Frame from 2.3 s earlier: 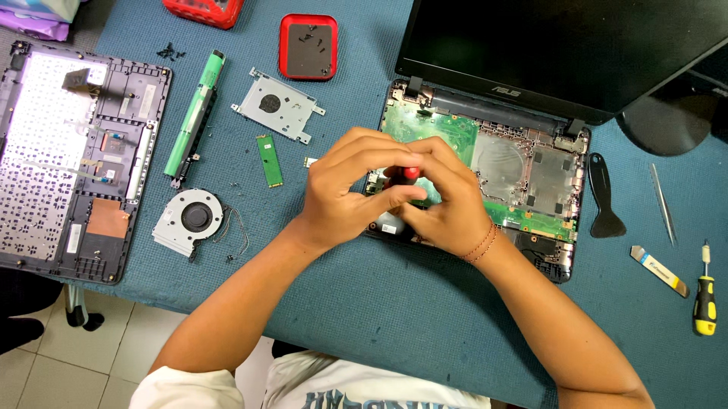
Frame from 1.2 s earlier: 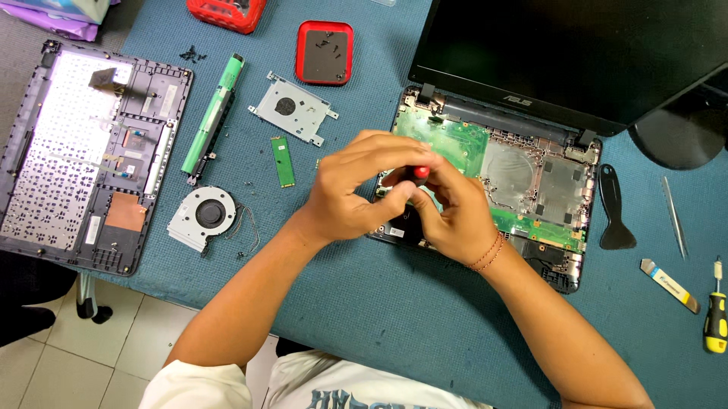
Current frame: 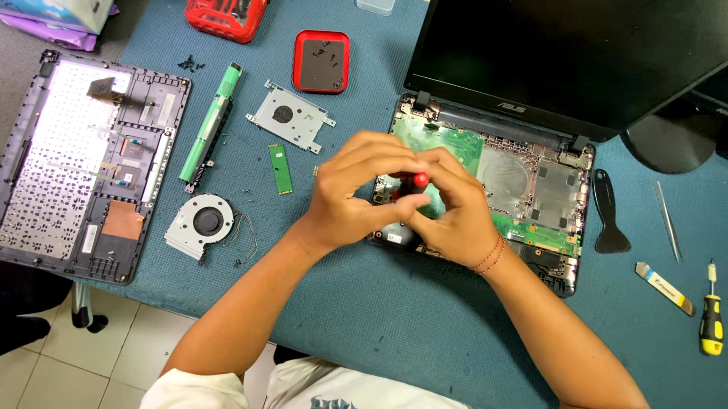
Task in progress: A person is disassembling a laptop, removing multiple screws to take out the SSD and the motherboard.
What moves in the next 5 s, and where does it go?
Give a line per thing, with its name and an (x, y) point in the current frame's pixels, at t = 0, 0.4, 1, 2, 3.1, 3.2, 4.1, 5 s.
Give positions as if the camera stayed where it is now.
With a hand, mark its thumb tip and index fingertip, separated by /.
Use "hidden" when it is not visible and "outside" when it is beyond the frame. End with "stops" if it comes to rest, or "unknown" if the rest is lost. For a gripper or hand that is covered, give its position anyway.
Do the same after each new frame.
red and black screwdriver: (412, 184) (412, 175) (409, 183) (405, 180) (468, 147) (491, 138) (477, 153) (490, 142)
left hand: (422, 192)/(423, 161) (414, 183)/(415, 145) (426, 188)/(413, 133) (428, 203)/(407, 131) (377, 177)/(399, 149) (392, 184)/(406, 170) (402, 173)/(400, 168) (366, 170)/(384, 134)
right hand: (397, 194)/(406, 179) (397, 193)/(398, 169) (392, 191)/(396, 175) (393, 195)/(399, 177) (453, 165)/(458, 132) (480, 150)/(489, 116) (466, 154)/(489, 140) (484, 139)/(485, 132)

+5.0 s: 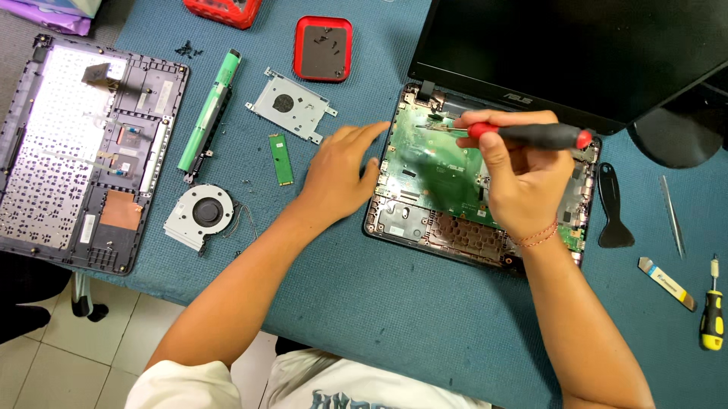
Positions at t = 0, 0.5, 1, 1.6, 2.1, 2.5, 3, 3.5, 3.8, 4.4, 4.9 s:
red and black screwdriver: (498, 133) (450, 95) (432, 131) (424, 144) (407, 156) (396, 155) (398, 151) (400, 148) (401, 146) (410, 141) (417, 136)
left hand: (368, 161)/(388, 124) (371, 169)/(387, 137) (372, 171)/(388, 141) (373, 172)/(389, 141) (368, 134)/(395, 109) (410, 142)/(432, 133) (422, 141)/(448, 109) (447, 125)/(400, 118) (403, 141)/(428, 130) (412, 155)/(453, 120) (463, 149)/(409, 116)
right hand: (492, 130)/(493, 123) (431, 108)/(439, 90) (419, 138)/(426, 124) (404, 149)/(418, 133) (384, 164)/(403, 159) (397, 166)/(393, 168) (410, 152)/(410, 137) (384, 162)/(395, 157) (408, 144)/(405, 138) (407, 152)/(406, 126) (405, 156)/(409, 150)

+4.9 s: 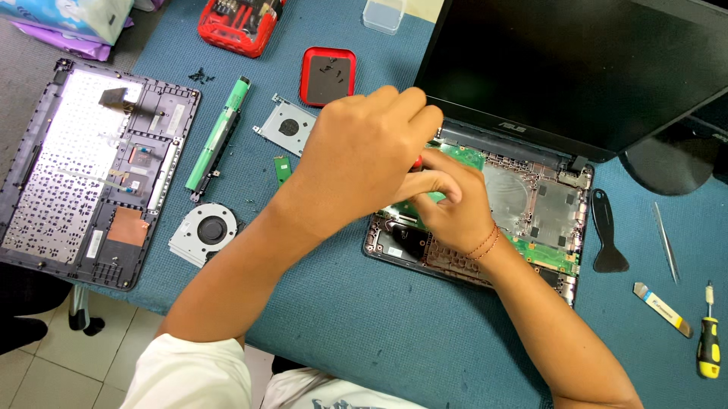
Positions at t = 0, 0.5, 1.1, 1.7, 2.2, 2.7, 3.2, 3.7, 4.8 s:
red and black screwdriver: (415, 165) (418, 164) (422, 164) (434, 155) (443, 148) (527, 110) (523, 115) (504, 128) (450, 87)
left hand: (458, 179)/(408, 148) (452, 181)/(412, 154) (442, 176)/(435, 140) (411, 179)/(452, 153) (415, 139)/(424, 112) (420, 143)/(415, 130) (417, 127)/(409, 129) (434, 141)/(419, 144) (378, 168)/(399, 124)
right hand: (404, 182)/(408, 177) (402, 184)/(402, 177) (403, 179)/(408, 182) (408, 178)/(404, 167) (434, 164)/(436, 146) (535, 113)/(551, 92) (531, 116)/(551, 101) (503, 130)/(522, 113) (436, 93)/(454, 70)

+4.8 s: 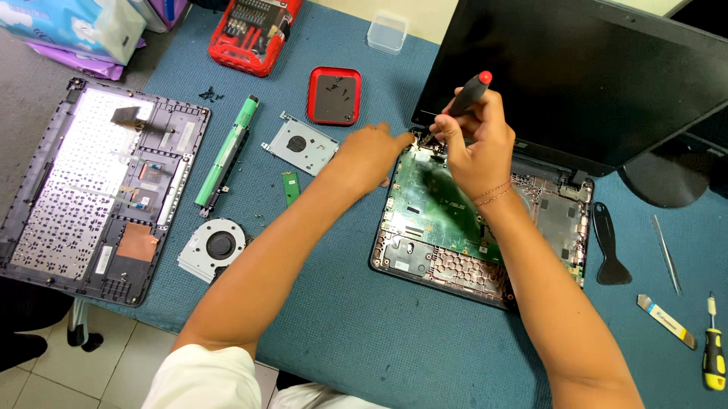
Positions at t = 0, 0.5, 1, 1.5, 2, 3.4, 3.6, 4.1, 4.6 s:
left hand: (383, 183)/(403, 141) (380, 181)/(403, 146) (412, 141)/(434, 98) (459, 101)/(459, 96) (471, 93)/(501, 77) (456, 98)/(487, 71) (478, 103)/(467, 91) (466, 91)/(493, 61) (459, 94)/(487, 74)
right hand: (441, 113)/(458, 92) (438, 113)/(457, 93) (426, 123)/(446, 121) (441, 130)/(432, 122) (444, 122)/(448, 106) (445, 123)/(460, 86) (436, 131)/(439, 116) (437, 128)/(438, 105) (433, 129)/(441, 101)

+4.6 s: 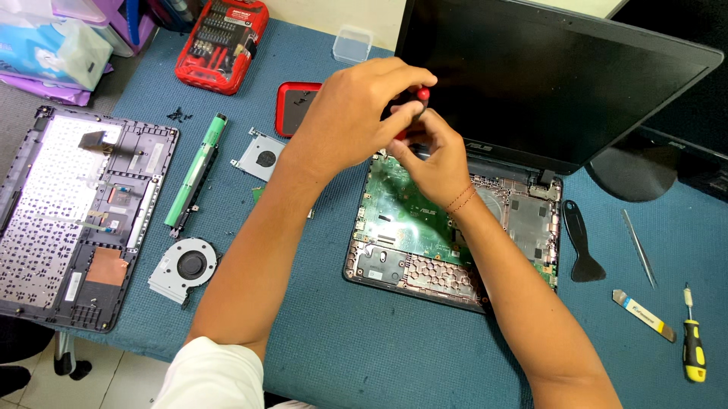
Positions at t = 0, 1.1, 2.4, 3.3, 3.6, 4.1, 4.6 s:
red and black screwdriver: (409, 116) (518, 78) (654, 112) (564, 150) (508, 127) (528, 147) (535, 149)
left hand: (407, 102)/(432, 82) (414, 96)/(415, 95) (406, 155)/(416, 154) (436, 189)/(440, 171) (436, 191)/(438, 170) (472, 150)/(473, 137) (483, 138)/(480, 135)
right hand: (392, 137)/(397, 109) (515, 72)/(537, 59) (637, 117)/(679, 88) (540, 150)/(566, 137) (491, 134)/(514, 117) (513, 142)/(534, 139) (528, 143)/(544, 141)

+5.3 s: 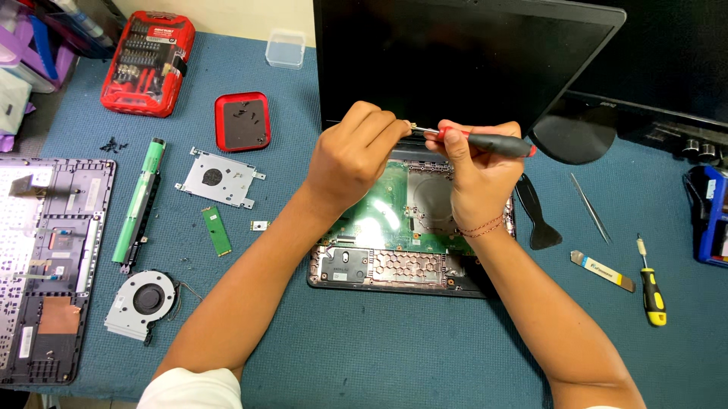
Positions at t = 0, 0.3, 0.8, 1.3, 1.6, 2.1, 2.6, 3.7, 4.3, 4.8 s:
red and black screwdriver: (457, 137) (459, 139) (459, 135) (461, 137) (463, 139) (464, 139) (471, 139) (470, 128) (448, 135) (438, 130)
left hand: (403, 122)/(402, 127) (409, 123)/(408, 129) (385, 105)/(384, 110) (400, 123)/(401, 132) (391, 115)/(395, 132) (396, 118)/(410, 114) (408, 144)/(414, 128) (359, 154)/(364, 147) (360, 162)/(371, 149) (377, 139)/(412, 117)
right hand: (452, 128)/(472, 132) (447, 129)/(474, 130) (456, 133)/(477, 130) (455, 133)/(479, 130) (456, 131)/(478, 133) (461, 131)/(483, 133) (470, 129)/(487, 130) (455, 125)/(472, 104) (430, 134)/(444, 115) (415, 139)/(446, 116)

